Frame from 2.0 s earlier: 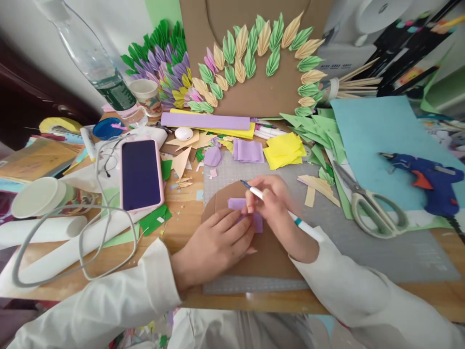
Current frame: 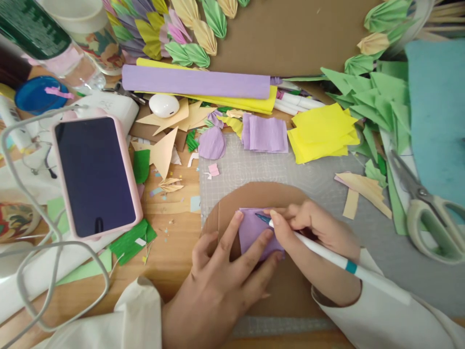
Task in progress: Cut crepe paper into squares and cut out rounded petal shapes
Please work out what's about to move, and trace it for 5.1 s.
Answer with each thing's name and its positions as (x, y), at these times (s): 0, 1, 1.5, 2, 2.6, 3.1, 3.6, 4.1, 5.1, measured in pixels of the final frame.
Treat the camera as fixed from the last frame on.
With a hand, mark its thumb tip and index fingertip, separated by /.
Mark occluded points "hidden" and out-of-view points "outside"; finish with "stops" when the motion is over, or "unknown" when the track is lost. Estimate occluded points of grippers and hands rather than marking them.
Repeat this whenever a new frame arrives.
white marker with teal band: (331, 257) (301, 243) (300, 243) (301, 238) (301, 238) (297, 234) (331, 263) (335, 239) (324, 249)
left hand: (256, 280)/(278, 254) (266, 289)/(280, 252) (266, 289)/(280, 251) (267, 289)/(280, 252) (266, 284)/(280, 248) (266, 285)/(275, 250) (263, 287)/(274, 251) (257, 281)/(272, 250) (259, 281)/(273, 249)
right hand: (270, 220)/(294, 243) (273, 220)/(261, 227) (269, 218)/(264, 223) (266, 218)/(266, 218) (267, 214)/(270, 223) (266, 211)/(266, 218) (277, 224)/(263, 216) (271, 208)/(298, 231) (266, 216)/(291, 235)

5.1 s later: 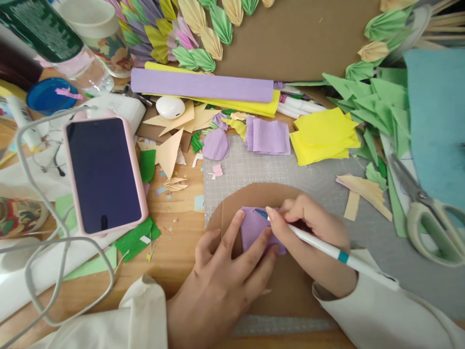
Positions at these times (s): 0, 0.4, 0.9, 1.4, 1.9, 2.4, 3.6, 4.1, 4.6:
white marker with teal band: (325, 248) (326, 248) (323, 249) (331, 248) (320, 251) (317, 254) (318, 248) (351, 231) (322, 244)
right hand: (268, 216)/(294, 234) (269, 215)/(295, 235) (266, 218)/(289, 235) (278, 217)/(304, 239) (271, 221)/(297, 240) (269, 224)/(295, 244) (268, 227)/(296, 244) (305, 211)/(314, 221) (280, 226)/(282, 228)

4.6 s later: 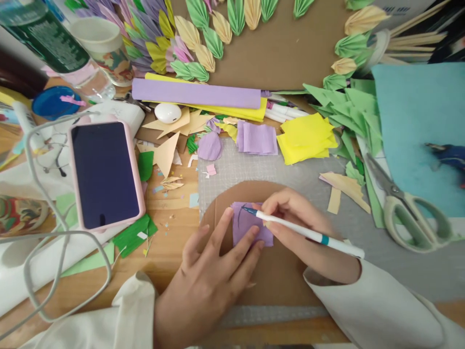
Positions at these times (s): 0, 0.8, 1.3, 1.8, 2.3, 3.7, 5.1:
white marker with teal band: (303, 231) (300, 238) (300, 239) (304, 240) (302, 229) (303, 248) (300, 233)
left hand: (247, 275)/(262, 244) (249, 281)/(264, 250) (249, 282)/(264, 251) (246, 280)/(261, 253) (247, 289)/(258, 258) (247, 294)/(260, 262) (256, 273)/(260, 239)
right hand: (267, 217)/(269, 219) (265, 230)/(265, 232) (265, 234)/(266, 237) (266, 237)/(270, 246) (267, 218)/(265, 217) (268, 240)/(267, 245) (265, 222)/(263, 223)

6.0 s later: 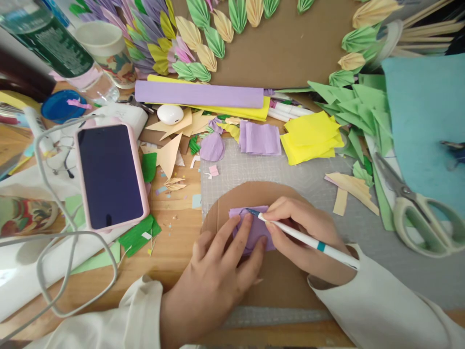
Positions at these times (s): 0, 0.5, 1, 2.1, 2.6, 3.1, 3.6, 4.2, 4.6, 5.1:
white marker with teal band: (302, 238) (314, 239) (330, 239) (333, 231) (333, 234) (336, 235) (329, 231) (317, 249) (322, 244) (328, 233)
left hand: (258, 272)/(262, 241) (258, 273)/(264, 242) (258, 272)/(263, 242) (249, 249)/(257, 220) (248, 251)/(257, 222) (249, 250)/(257, 222) (242, 243)/(258, 218) (243, 245)/(258, 220) (242, 244)/(257, 220) (243, 244)/(261, 221)
right hand: (269, 224)/(268, 229) (274, 224)/(275, 230) (280, 220)/(287, 231) (282, 210)/(309, 229) (283, 211)/(311, 230) (284, 214)/(316, 231) (283, 223)/(294, 223) (276, 235)/(306, 249) (279, 231)/(312, 244) (284, 223)/(318, 234)

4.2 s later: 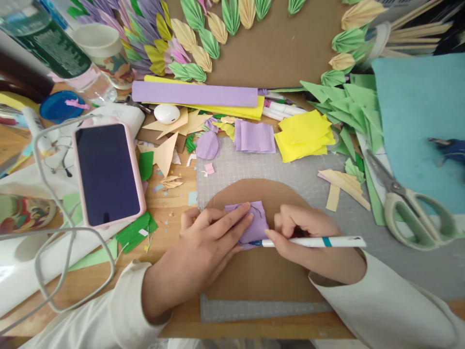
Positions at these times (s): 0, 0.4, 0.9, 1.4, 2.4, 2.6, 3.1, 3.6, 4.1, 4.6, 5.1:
folded purple crepe paper square: (249, 224) (249, 224) (250, 224) (247, 223) (248, 222) (248, 223) (248, 223) (247, 222) (249, 226) (251, 236) (251, 236)
white marker with teal band: (308, 242) (313, 237) (318, 226) (323, 220) (328, 236) (328, 231) (328, 233) (329, 229) (336, 213) (337, 207) (359, 295)
small white marker cap: hidden hidden hidden hidden hidden hidden hidden hidden hidden (195, 269) (246, 299)
left hand: (237, 240)/(252, 216) (237, 239)/(252, 216) (237, 239)/(256, 217) (236, 244)/(253, 226) (247, 252)/(256, 227) (246, 249)/(257, 227) (247, 251)/(258, 227) (247, 252)/(257, 226) (243, 256)/(261, 230) (192, 260)/(196, 291) (285, 338)/(253, 330)
right hand: (269, 230)/(298, 242) (272, 226)/(303, 238) (277, 218)/(309, 228) (282, 205)/(284, 208) (273, 213)/(302, 230) (276, 210)/(306, 228) (276, 219)/(305, 233) (277, 215)/(309, 229) (285, 203)/(316, 216) (317, 199)/(318, 198) outside/(355, 322)

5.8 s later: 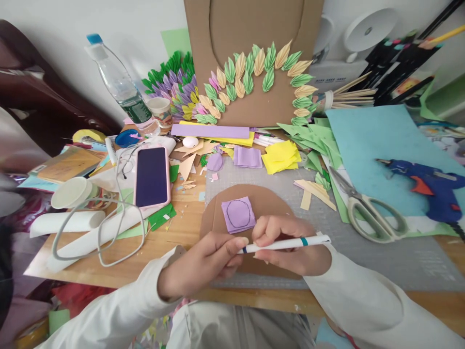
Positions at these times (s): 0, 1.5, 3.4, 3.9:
folded purple crepe paper square: (238, 214) (240, 219) (218, 214) (212, 213)
white marker with teal band: (287, 243) (299, 195) stops
small white marker cap: (240, 251) (278, 174) stops
left hand: (249, 235)/(229, 263) (232, 217)/(237, 204) (232, 216)/(227, 233) (227, 212)/(220, 231)
right hand: (256, 257)/(266, 257) (251, 210)/(247, 207) (330, 207)/(329, 205) (372, 208)/(380, 211)

